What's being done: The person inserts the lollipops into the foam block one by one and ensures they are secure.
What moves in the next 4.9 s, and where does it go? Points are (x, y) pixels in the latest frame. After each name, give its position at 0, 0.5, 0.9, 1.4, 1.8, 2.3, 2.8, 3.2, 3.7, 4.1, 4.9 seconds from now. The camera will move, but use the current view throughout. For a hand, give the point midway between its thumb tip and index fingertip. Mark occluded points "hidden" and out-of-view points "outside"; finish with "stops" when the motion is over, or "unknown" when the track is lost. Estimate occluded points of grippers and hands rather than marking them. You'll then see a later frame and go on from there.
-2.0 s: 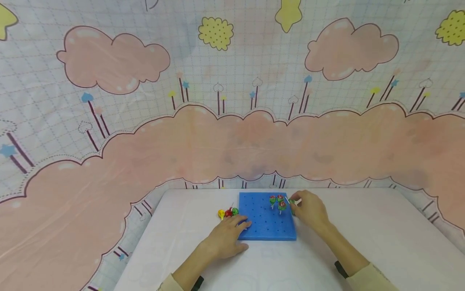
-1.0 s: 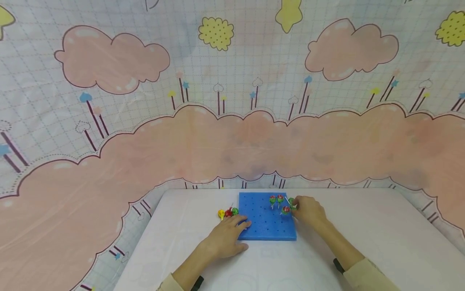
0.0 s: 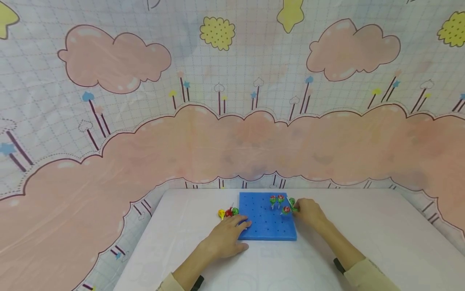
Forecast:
green and red lollipop: (295, 210) (297, 208) (298, 205) (297, 198) (296, 196) (296, 195) (295, 194) (295, 193) (293, 193) (290, 194) (285, 197)
right hand: (290, 211) (291, 209) (291, 206) (292, 199) (291, 198) (290, 195) (287, 194) (286, 193) (284, 194) (283, 194) (277, 197)

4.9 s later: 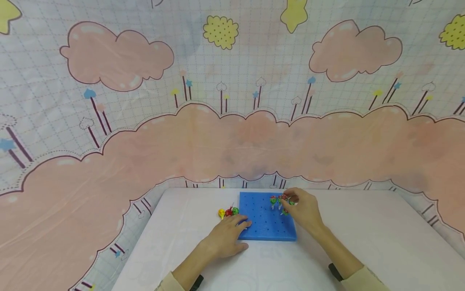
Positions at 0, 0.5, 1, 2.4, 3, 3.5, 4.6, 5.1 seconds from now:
green and red lollipop: (286, 197) (281, 199) (278, 201) (276, 206) stops
right hand: (278, 197) (274, 200) (271, 203) (269, 207) (268, 208) (273, 198) (288, 199) (285, 204)

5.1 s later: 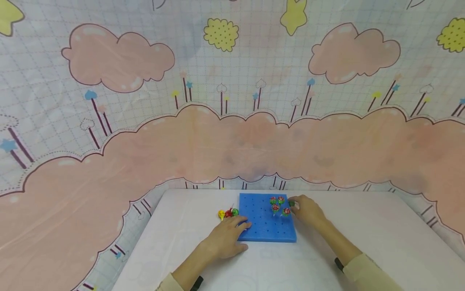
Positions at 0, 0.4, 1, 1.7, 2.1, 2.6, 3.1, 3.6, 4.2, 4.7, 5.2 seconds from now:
green and red lollipop: (292, 203) (293, 203) (294, 202) (294, 200) (296, 199) (296, 196) (297, 193) (297, 191) (297, 195) (294, 200) (290, 203)
right hand: (285, 205) (286, 204) (286, 205) (289, 202) (288, 200) (288, 196) (288, 192) (289, 190) (289, 194) (286, 199) (282, 203)

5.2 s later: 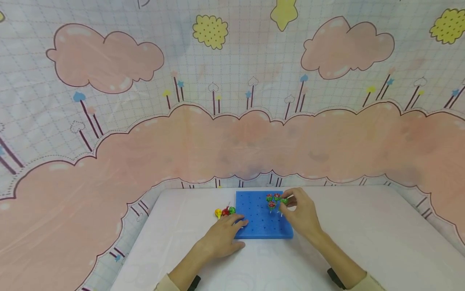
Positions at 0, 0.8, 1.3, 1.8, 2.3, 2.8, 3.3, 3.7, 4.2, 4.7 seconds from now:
green and red lollipop: (285, 201) (282, 210) (282, 212) (280, 211) (282, 217) stops
right hand: (277, 201) (276, 210) (276, 211) (274, 211) (275, 218) (274, 216) (282, 217) (283, 228) stops

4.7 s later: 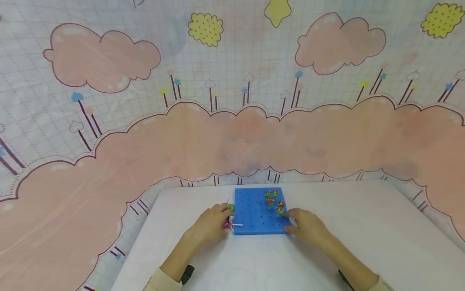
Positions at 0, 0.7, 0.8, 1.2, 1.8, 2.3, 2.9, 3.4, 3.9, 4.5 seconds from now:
pink lollipop: (226, 224) (225, 223) (224, 223) (225, 222) (225, 217) (225, 204) (233, 194) (237, 189) stops
left hand: (226, 222) (221, 224) (220, 224) (221, 224) (222, 219) (224, 205) (232, 194) (235, 188) stops

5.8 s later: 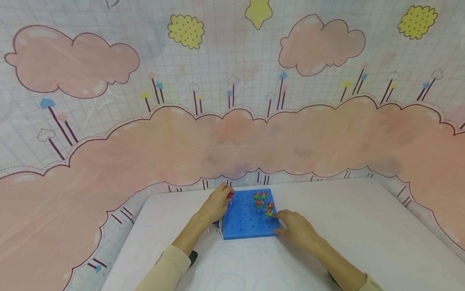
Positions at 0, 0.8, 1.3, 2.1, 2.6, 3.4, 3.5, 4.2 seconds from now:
yellow lollipop: hidden hidden hidden (208, 214) (208, 215) (203, 210) (203, 209) (210, 198)
left hand: (228, 196) (223, 195) (212, 199) (205, 213) (205, 216) (202, 212) (202, 211) (209, 199)

